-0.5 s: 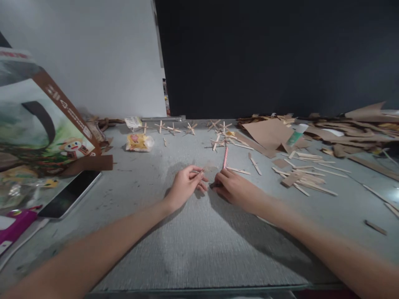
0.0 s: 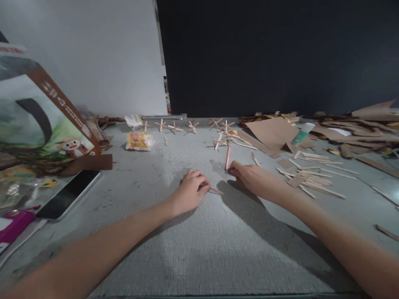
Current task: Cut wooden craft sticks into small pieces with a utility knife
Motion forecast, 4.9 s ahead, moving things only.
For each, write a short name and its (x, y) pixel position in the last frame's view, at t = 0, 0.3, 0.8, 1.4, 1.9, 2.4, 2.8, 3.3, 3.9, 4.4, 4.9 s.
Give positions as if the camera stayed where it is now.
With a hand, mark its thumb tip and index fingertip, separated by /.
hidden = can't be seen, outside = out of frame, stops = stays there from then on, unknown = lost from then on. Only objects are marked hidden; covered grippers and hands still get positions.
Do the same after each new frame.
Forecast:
yellow utility knife: (246, 176) (245, 179) (242, 184) (237, 196) (237, 196) (236, 195) (236, 196) (236, 195) (236, 196) (237, 197) (235, 194)
notched wooden craft stick: (211, 190) (213, 194) (208, 190) (212, 195) stops
left hand: (209, 184)/(210, 189) (211, 188)/(215, 193) (210, 212)/(221, 203) (208, 216)/(222, 205) (208, 217)/(221, 206) (209, 216)/(220, 207) (209, 217)/(220, 207) (209, 217)/(221, 208) stops
right hand: (233, 174)/(229, 175) (232, 174)/(230, 176) (230, 185)/(233, 190) (234, 196)/(230, 198) (233, 195)/(229, 197) (235, 198)/(226, 195) (235, 197)/(228, 196) (234, 194)/(226, 195) (229, 197)/(230, 201) (231, 200)/(230, 204) unknown

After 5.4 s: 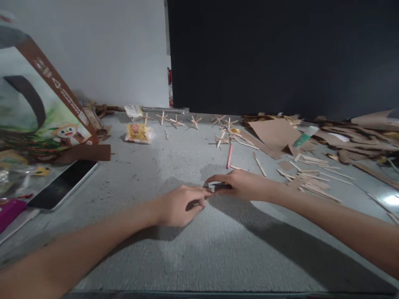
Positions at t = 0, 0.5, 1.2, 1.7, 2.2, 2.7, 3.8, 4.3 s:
yellow utility knife: (236, 189) (236, 198) (249, 185) (242, 180) (241, 182) stops
notched wooden craft stick: (208, 193) (202, 191) (216, 197) (215, 190) stops
left hand: (204, 206)/(207, 213) (195, 189)/(191, 193) (215, 204)/(218, 195) (223, 205)/(220, 192) (223, 205)/(219, 194) (223, 205)/(219, 190) (224, 206)/(218, 196) (225, 206)/(219, 188)
right hand: (216, 194)/(207, 186) (215, 197)/(225, 203) (236, 184)/(239, 188) (227, 184)/(232, 184) (228, 185)/(228, 187) (231, 185)/(229, 187) (223, 182)/(229, 186) (228, 188)/(230, 188)

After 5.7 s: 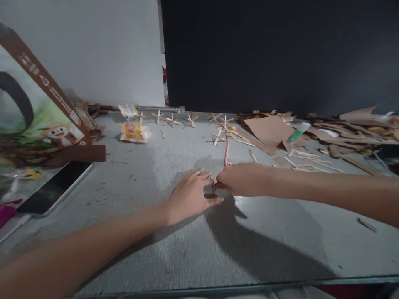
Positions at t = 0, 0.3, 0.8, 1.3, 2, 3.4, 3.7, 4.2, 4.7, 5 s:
yellow utility knife: (240, 181) (248, 178) (242, 183) (233, 185) (240, 171) (245, 188) (246, 181) (242, 179) stops
notched wooden craft stick: (214, 188) (213, 187) (212, 187) (209, 181) (211, 178) (212, 184) (218, 188) (221, 192) stops
left hand: (223, 202)/(219, 187) (223, 201)/(219, 188) (222, 201)/(216, 177) (216, 196)/(215, 171) (214, 192)/(216, 168) (211, 193)/(219, 187) (219, 204)/(224, 195) (214, 202)/(224, 195) stops
right hand: (224, 186)/(229, 192) (218, 185)/(232, 191) (218, 186)/(232, 186) (209, 187)/(224, 187) (215, 171)/(225, 173) (223, 189)/(235, 192) (230, 180)/(234, 184) (230, 181)/(231, 183) stops

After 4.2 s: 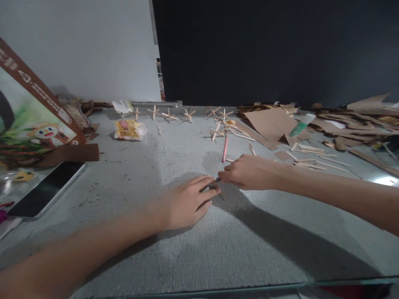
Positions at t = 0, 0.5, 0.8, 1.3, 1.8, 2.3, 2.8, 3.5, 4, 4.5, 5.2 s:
yellow utility knife: (241, 176) (241, 176) (240, 176) (240, 176) (240, 171) (237, 168) (239, 175) (233, 187) (240, 179) (233, 185) (233, 185)
notched wooden craft stick: (218, 190) (217, 189) (217, 189) (218, 190) (218, 190) (217, 191) (216, 190) (203, 180) (200, 166) (187, 157) (190, 159)
left hand: (210, 202)/(220, 193) (210, 200)/(222, 194) (210, 200)/(222, 194) (210, 200)/(222, 194) (211, 200)/(223, 195) (212, 201)/(224, 195) (210, 201)/(217, 196) (205, 181)/(208, 183) (194, 166)/(194, 176) (191, 162)/(188, 164) (194, 166)/(190, 163)
right hand: (228, 178)/(228, 181) (228, 180)/(228, 182) (228, 179)/(228, 182) (230, 179)/(228, 182) (227, 179)/(230, 184) (225, 180)/(238, 186) (218, 181)/(229, 182) (212, 188)/(224, 189) (219, 176)/(223, 179) (236, 159)/(237, 160) (231, 157)/(234, 162)

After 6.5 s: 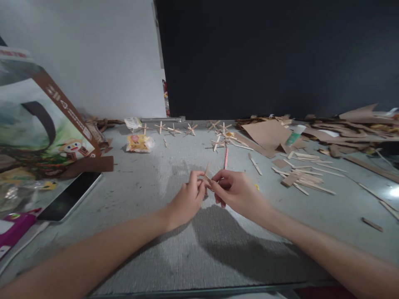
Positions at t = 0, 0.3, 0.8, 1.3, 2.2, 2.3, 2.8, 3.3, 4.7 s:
notched wooden craft stick: (206, 174) (208, 175) (208, 176) (207, 175) (205, 176) (202, 184) (205, 194) (208, 195) (208, 195)
wooden craft stick: (213, 182) (214, 184) (214, 184) (214, 183) (236, 178) (243, 179) hidden hidden hidden
left hand: (205, 184)/(206, 177) (205, 185)/(210, 178) (205, 186)/(209, 178) (204, 186)/(208, 176) (204, 182)/(206, 174) (205, 187)/(208, 185) (208, 203)/(214, 190) (213, 208)/(211, 195) (215, 209)/(210, 196)
right hand: (207, 183)/(212, 192) (210, 183)/(216, 192) (210, 184)/(215, 193) (211, 184)/(214, 193) (235, 177)/(237, 185) (243, 177)/(245, 185) (224, 191)/(224, 189) (230, 189)/(232, 194) (221, 191)/(223, 191)

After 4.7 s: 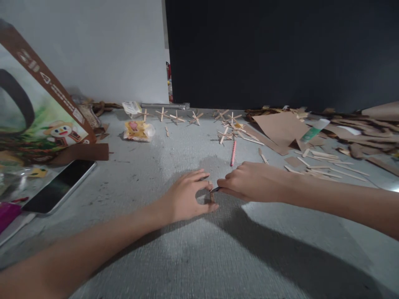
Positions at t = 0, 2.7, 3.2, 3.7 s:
yellow utility knife: (239, 186) (240, 188) (245, 191) (250, 194)
right hand: (226, 189)/(228, 189) (225, 193)/(225, 199) unknown

